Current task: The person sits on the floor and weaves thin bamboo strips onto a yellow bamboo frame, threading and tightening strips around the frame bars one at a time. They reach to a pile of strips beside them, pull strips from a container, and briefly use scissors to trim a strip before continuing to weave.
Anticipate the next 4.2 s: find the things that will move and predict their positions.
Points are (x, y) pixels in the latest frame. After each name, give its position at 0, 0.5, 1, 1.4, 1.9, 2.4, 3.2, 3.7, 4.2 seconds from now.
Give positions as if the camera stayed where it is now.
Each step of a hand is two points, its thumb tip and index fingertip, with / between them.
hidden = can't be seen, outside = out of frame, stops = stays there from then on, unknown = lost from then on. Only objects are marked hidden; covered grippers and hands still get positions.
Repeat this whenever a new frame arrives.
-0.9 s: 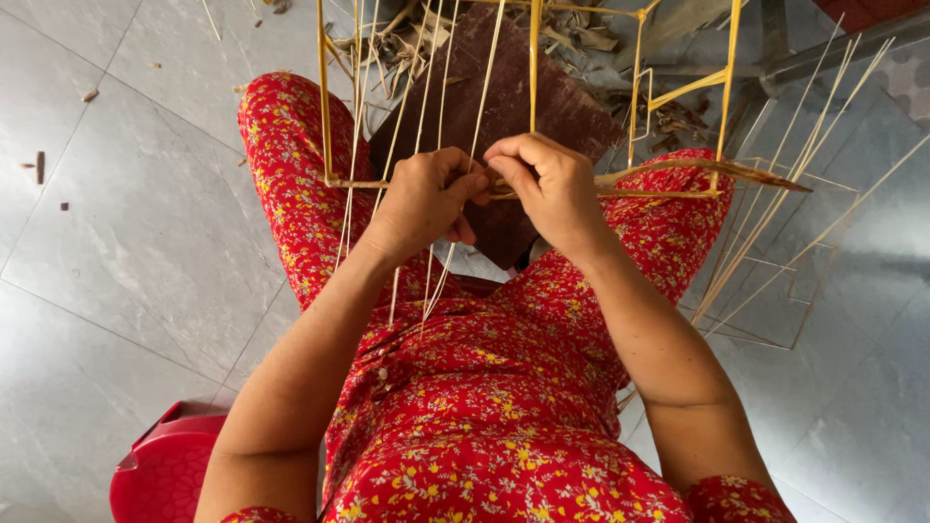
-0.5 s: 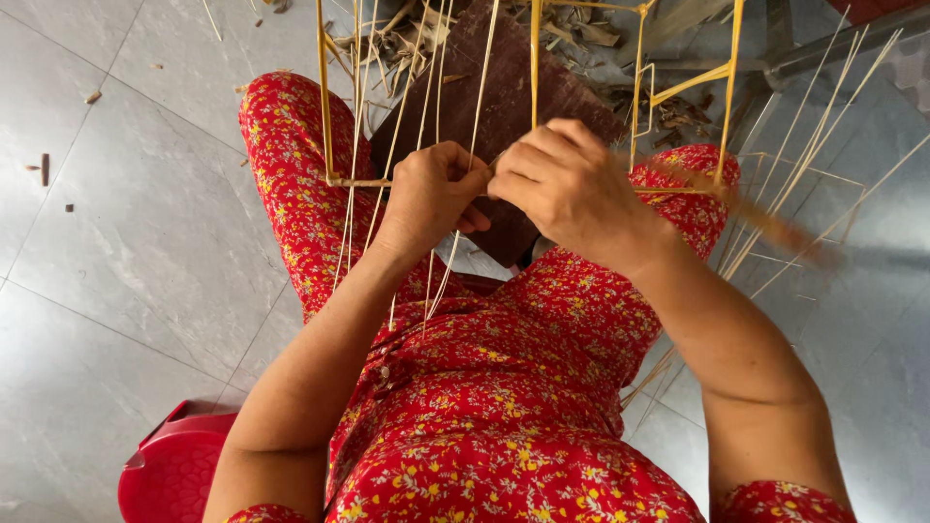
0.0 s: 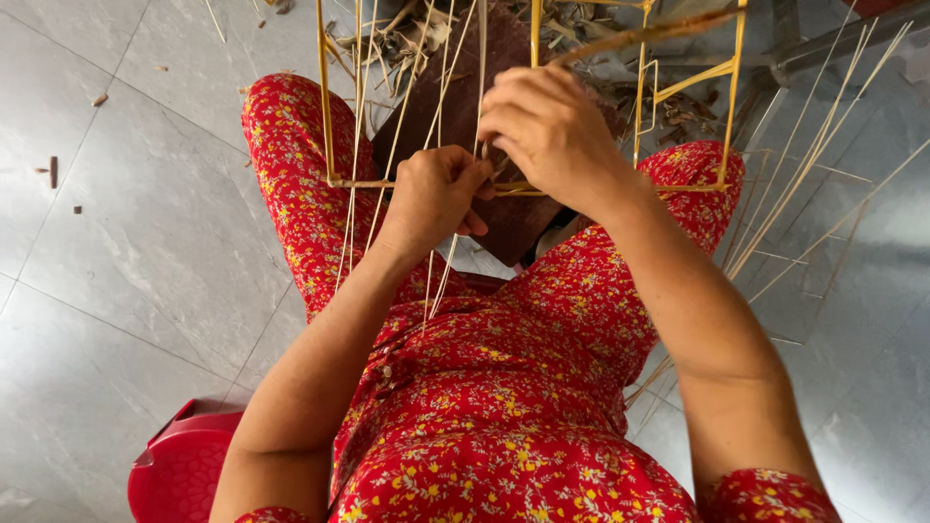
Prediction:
yellow bamboo frame: (533, 80) (534, 91) (533, 91) (531, 99) (530, 91) (524, 80) (466, 50) (376, 81) hidden
flat brown binding strip: (589, 51) (549, 63) (464, 78) (482, 231) (563, 204) (505, 55) outside (339, 22) hidden
left hand: (487, 165)/(484, 183) (487, 158)/(478, 187) (480, 163)/(473, 188) (476, 167)/(482, 183) (480, 184)/(484, 168) (477, 173)/(476, 179) (403, 188)/(400, 197) (329, 233)/(321, 239) unknown
right hand: (481, 131)/(480, 127) (491, 218)/(499, 158) (473, 182)/(462, 160) (484, 228)/(482, 224) (517, 128)/(503, 151) outside (656, 162)/(642, 165) (630, 143)/(626, 147) (620, 156)/(621, 156)

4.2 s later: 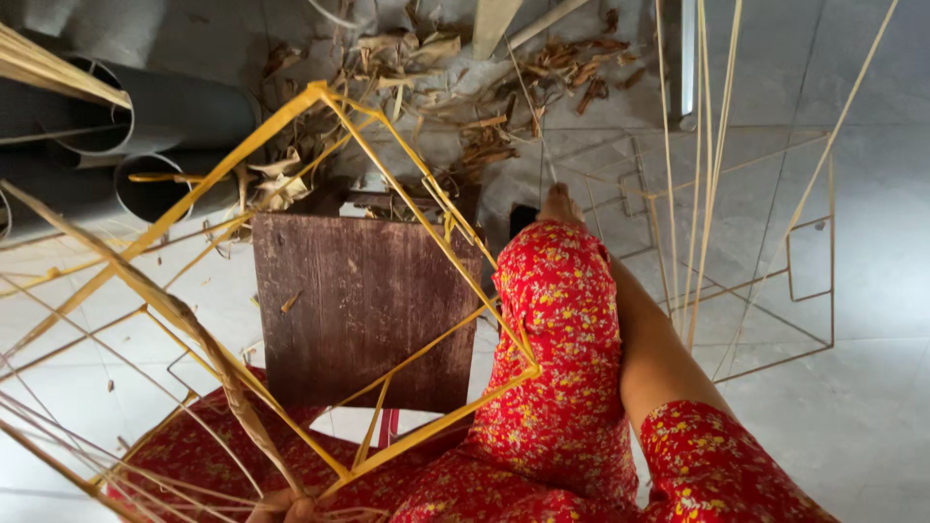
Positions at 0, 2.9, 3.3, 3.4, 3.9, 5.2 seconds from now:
yellow bamboo frame: hidden (316, 426) (323, 443) (325, 444) (312, 428) (312, 422)
flat brown binding strip: hidden (270, 439) (272, 453) (277, 456) (255, 440) (389, 498)
thin pale bamboo strip: (529, 105) hidden (345, 388) (346, 391) (325, 444) (322, 440)

